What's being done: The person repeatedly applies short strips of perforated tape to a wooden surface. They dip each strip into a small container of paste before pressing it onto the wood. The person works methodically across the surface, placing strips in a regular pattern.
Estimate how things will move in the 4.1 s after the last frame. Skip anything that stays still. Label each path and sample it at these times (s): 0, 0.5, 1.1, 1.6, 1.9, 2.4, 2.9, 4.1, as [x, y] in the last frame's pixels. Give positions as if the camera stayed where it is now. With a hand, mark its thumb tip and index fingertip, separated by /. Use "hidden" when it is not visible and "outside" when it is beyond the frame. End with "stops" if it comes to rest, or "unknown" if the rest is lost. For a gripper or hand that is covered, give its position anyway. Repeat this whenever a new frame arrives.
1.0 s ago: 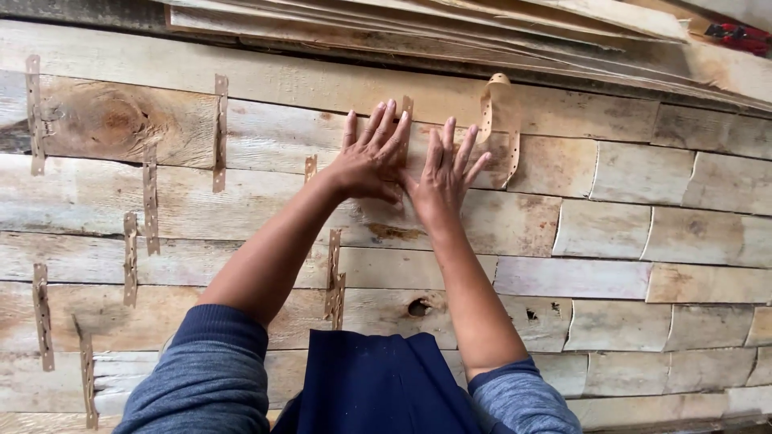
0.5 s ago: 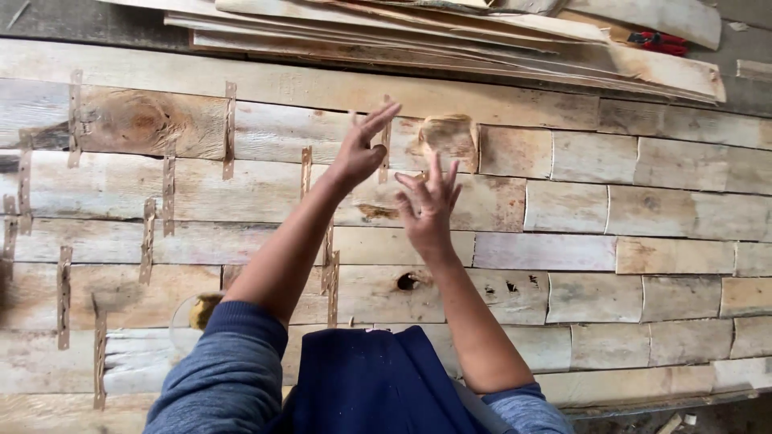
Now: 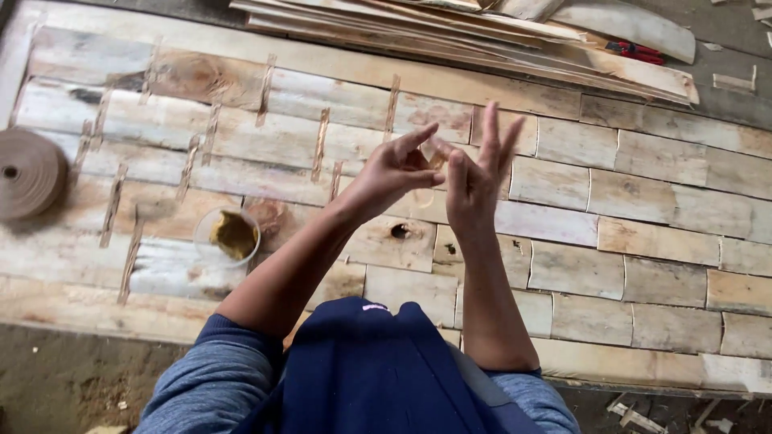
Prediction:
perforated brown tape strip: [437, 157] [296, 217] [226, 238] [212, 246] [171, 237] [290, 227] [278, 235] [421, 179]
small plastic container with yellow sponge: [228, 236] [228, 236] [228, 236] [234, 232] [244, 229] [331, 248] [327, 249] [340, 255]
left hand: [443, 182]/[434, 126] [251, 203]/[243, 194] [193, 252]/[187, 244] [160, 228]/[164, 226] [67, 227]/[59, 225] [252, 201]/[249, 196] [209, 203]/[204, 203] [426, 128]/[424, 128]
right hand: [458, 150]/[434, 133] [339, 241]/[340, 234] [249, 258]/[231, 230] [240, 270]/[231, 236] [263, 262]/[236, 238] [318, 284]/[331, 245] [306, 289]/[324, 255] [418, 204]/[411, 213]

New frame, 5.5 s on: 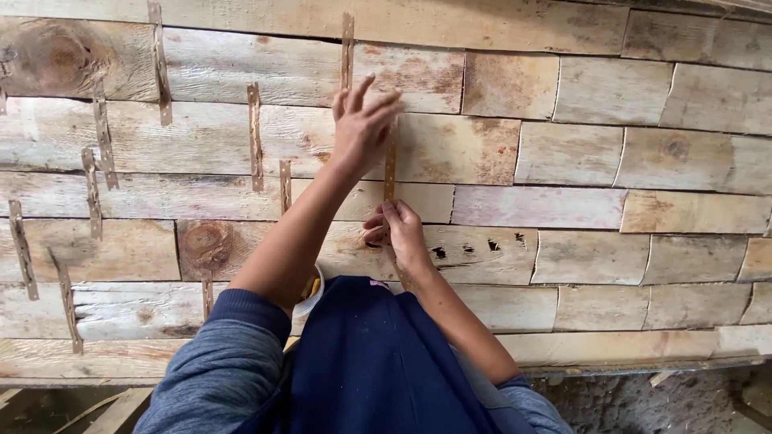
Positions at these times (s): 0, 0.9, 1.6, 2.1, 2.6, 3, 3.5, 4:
perforated brown tape strip: [390, 175] [390, 181] [392, 184] [393, 176] [466, 152] [465, 180] [479, 131] [465, 172]
left hand: [390, 115]/[405, 103] [393, 150]/[408, 105] [399, 179]/[406, 132] [400, 202]/[404, 130] [393, 205]/[402, 127] [393, 203]/[396, 120] [402, 205]/[396, 120] [399, 212]/[383, 136]
right hand: [385, 203]/[379, 213] [386, 203]/[377, 215] [386, 203]/[378, 214] [388, 202]/[381, 212] [436, 158]/[461, 143] [394, 147]/[432, 115] [396, 81]/[451, 44] [404, 200]/[395, 189]

